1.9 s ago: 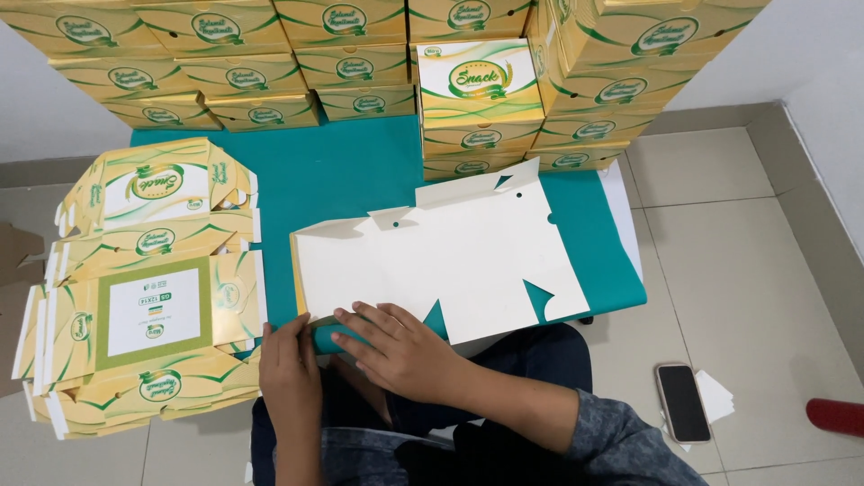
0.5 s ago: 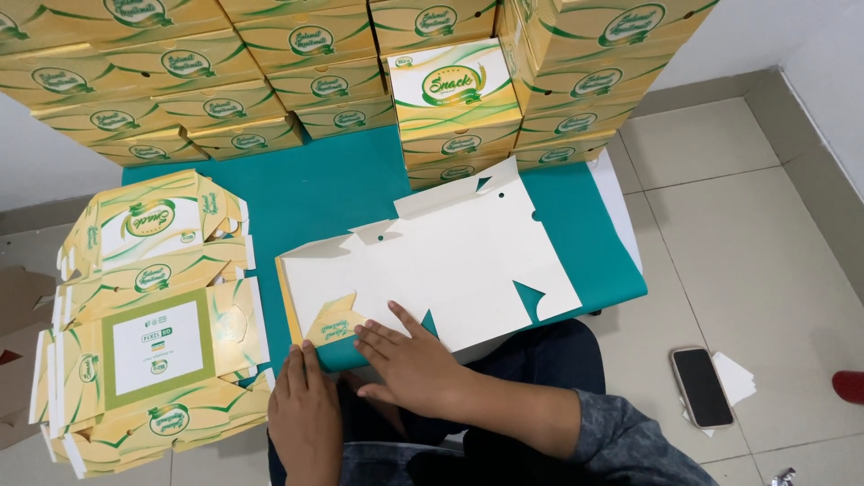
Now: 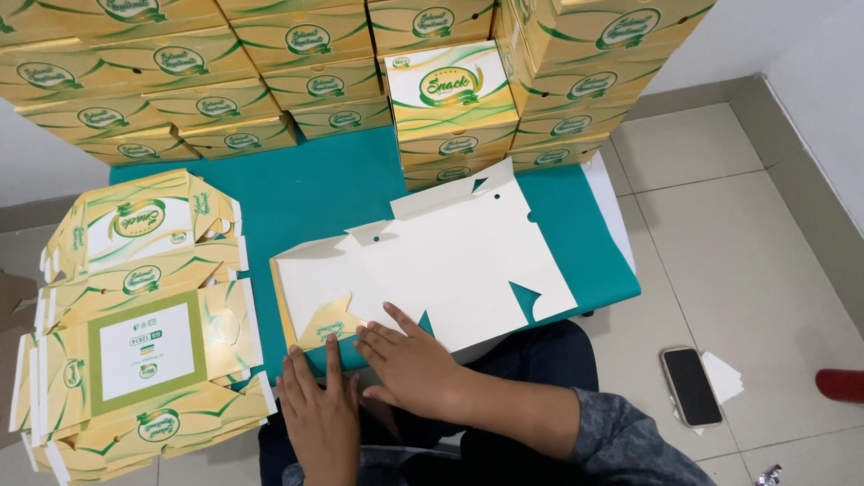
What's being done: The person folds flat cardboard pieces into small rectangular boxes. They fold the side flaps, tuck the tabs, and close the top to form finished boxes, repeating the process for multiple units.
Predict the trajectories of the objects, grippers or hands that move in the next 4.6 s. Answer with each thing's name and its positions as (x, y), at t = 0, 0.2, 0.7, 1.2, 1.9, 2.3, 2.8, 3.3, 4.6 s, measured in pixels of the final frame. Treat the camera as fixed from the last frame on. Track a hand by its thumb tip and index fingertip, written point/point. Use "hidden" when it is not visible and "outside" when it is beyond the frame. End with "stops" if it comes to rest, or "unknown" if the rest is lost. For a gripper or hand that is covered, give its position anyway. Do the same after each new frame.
yellow and green cardboard snack box: (423, 267) (424, 266) (420, 265) (419, 269) (421, 268) (428, 268) (406, 280) (396, 280) (389, 284)
left hand: (358, 378)/(330, 338) (369, 379)/(335, 336) (401, 365)/(364, 328) (404, 364)/(378, 320) (416, 364)/(383, 318) (451, 363)/(410, 315) (459, 356)/(432, 307) (458, 356)/(434, 301) (528, 343)/(499, 292)
right hand: (368, 394)/(362, 343) (398, 394)/(362, 343) (397, 305)/(388, 272) (410, 361)/(401, 317) (480, 344)/(452, 297) (479, 285)/(480, 246) (456, 350)/(443, 309) (468, 351)/(460, 306) (518, 285)/(532, 241)

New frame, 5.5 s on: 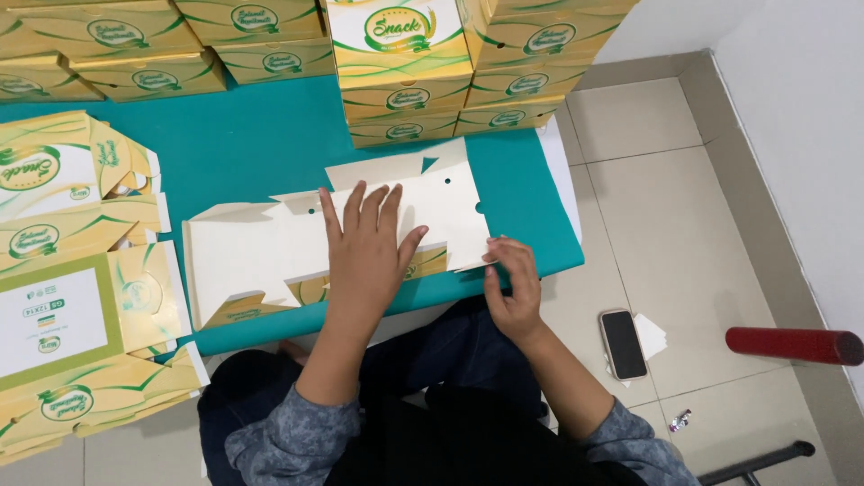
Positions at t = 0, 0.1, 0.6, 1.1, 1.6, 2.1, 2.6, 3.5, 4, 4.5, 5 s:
yellow and green cardboard snack box: (335, 240) (333, 244) (317, 238) (309, 243) (314, 244) (310, 237) (327, 224) (350, 234) (372, 192) (415, 178) (395, 187)
left hand: (429, 226)/(396, 189) (433, 244)/(408, 213) (395, 267)/(412, 249) (391, 264)/(399, 245) (316, 302)/(284, 279) (350, 285)/(347, 273) (381, 275)/(393, 254) (288, 283)/(306, 272) (358, 336)/(316, 289) (351, 264)/(352, 257) (363, 261)/(364, 257)
right hand: (485, 267)/(492, 240) (463, 273)/(454, 255) (425, 263)/(428, 226) (406, 265)/(401, 241) (396, 269)/(402, 248) (394, 270)/(400, 248) (392, 272)/(397, 251) (437, 236)/(401, 230) (417, 249)/(418, 239) (451, 245)/(444, 237) (435, 250)/(427, 243)

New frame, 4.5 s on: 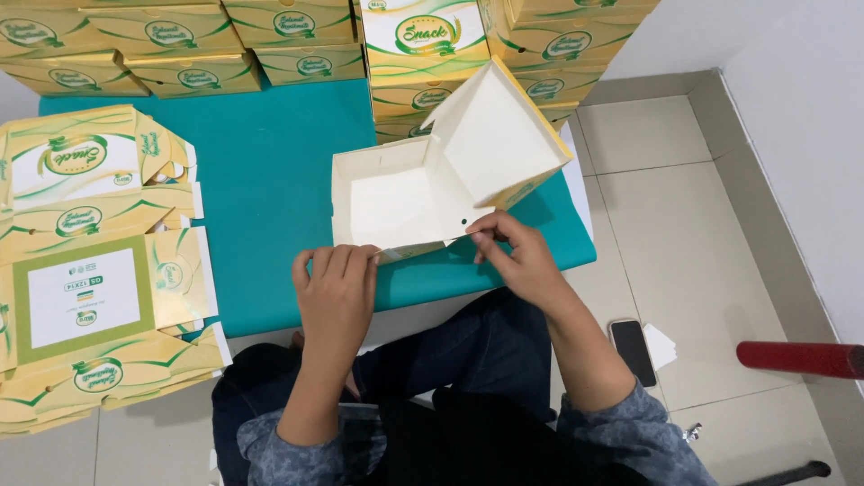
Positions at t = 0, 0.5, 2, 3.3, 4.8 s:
yellow and green cardboard snack box: (439, 175) (420, 184) (415, 187) (389, 228) (396, 231)
left hand: (375, 257)/(376, 250) (387, 254)/(388, 250) (369, 259)/(368, 242) (264, 239)/(247, 201) (350, 234)/(317, 175)
right hand: (472, 240)/(465, 233) (455, 246)/(448, 238) (415, 251)/(408, 235) (448, 226)/(445, 225) (460, 207)/(448, 167)

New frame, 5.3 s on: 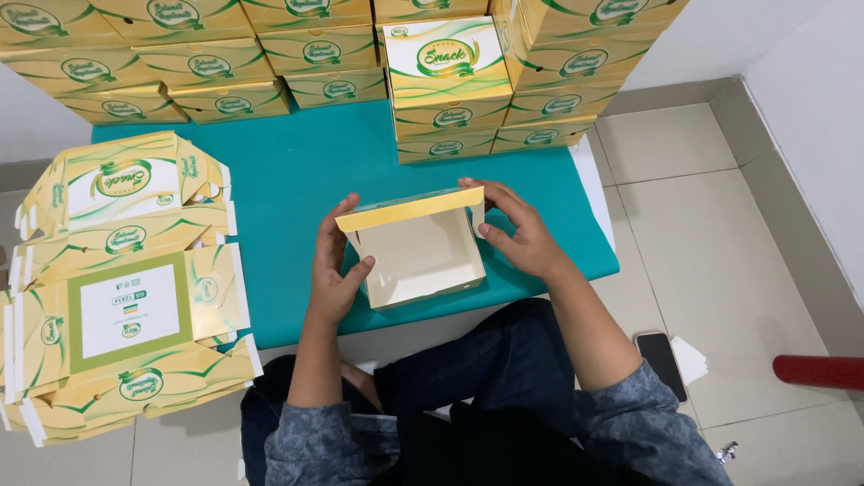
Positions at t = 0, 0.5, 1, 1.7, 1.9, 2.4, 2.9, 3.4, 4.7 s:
yellow and green cardboard snack box: (416, 248) (414, 249) (416, 249) (410, 255) (411, 253) (408, 252) (410, 251) (384, 128) (452, 24)
left hand: (376, 256)/(346, 201) (372, 256)/(344, 202) (373, 259)/(347, 204) (365, 311)/(351, 254) (370, 318)/(355, 286) (372, 315)/(366, 313) (389, 315)/(375, 305) (371, 209)/(340, 201) (293, 307)/(260, 279)
right hand: (477, 223)/(465, 185) (474, 231)/(465, 187) (475, 233)/(464, 190) (493, 264)/(478, 229) (478, 284)/(475, 258) (477, 280)/(472, 272) (463, 292)/(472, 274) (502, 242)/(526, 204) (480, 249)/(488, 213)

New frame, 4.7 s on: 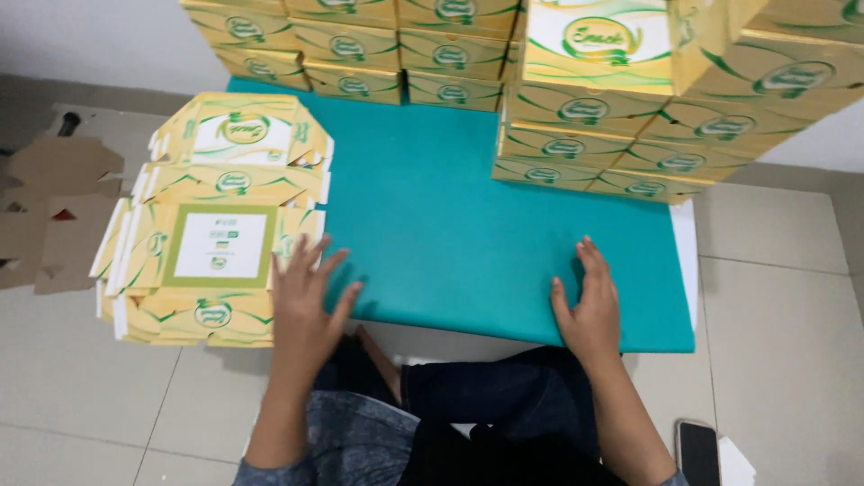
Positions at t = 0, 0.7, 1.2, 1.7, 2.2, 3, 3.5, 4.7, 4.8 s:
flat yellow and green box blank: (227, 211) (236, 213) (194, 211) (106, 258) (258, 261) (416, 264) (408, 250) (419, 231) (419, 231)
left hand: (367, 286)/(346, 252) (267, 321)/(275, 279) (178, 317)/(123, 309) outside/(12, 373) unknown
right hand: (558, 280)/(578, 246) (558, 275)/(577, 241) (553, 275)/(575, 242) (327, 326)/(304, 289) (440, 276)/(429, 233) (466, 319)/(462, 289) (471, 356)/(453, 328) (431, 335)/(456, 282) (422, 335)/(428, 288)

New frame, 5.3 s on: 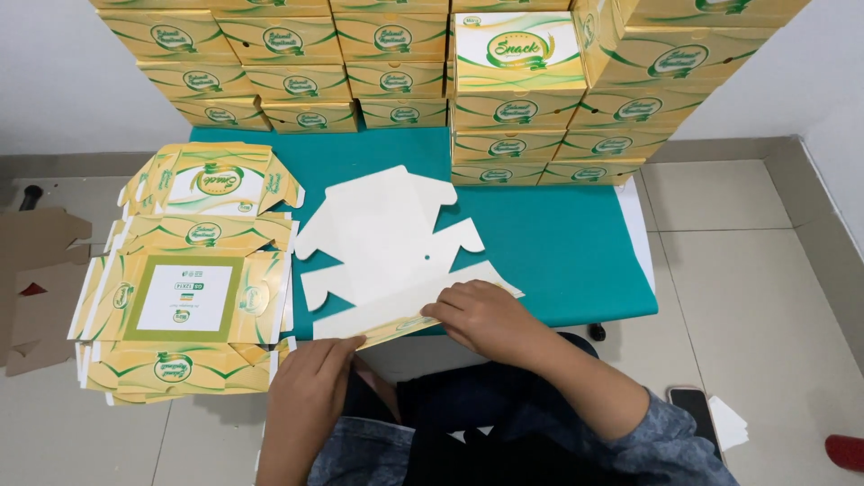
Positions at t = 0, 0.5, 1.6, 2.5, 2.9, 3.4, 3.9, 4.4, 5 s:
flat yellow and green box blank: (398, 263) (403, 271) (404, 274) (411, 299) (423, 286) (403, 262) (401, 259) (419, 268) (477, 267)
left hand: (349, 361)/(356, 337) (429, 333)/(407, 289) (386, 348)/(384, 301) (385, 367)/(387, 331) (446, 382)/(451, 347) (442, 346)/(419, 294) (404, 358)/(362, 303) (405, 365)/(376, 316) (415, 368)/(389, 330)
right hand: (445, 324)/(428, 308) (427, 255)/(407, 234) (419, 326)/(420, 275) (432, 287)/(431, 272) (439, 253)/(429, 243) (414, 296)/(410, 258) (409, 329)/(416, 284) (497, 256)/(513, 235) (594, 315)/(587, 303)

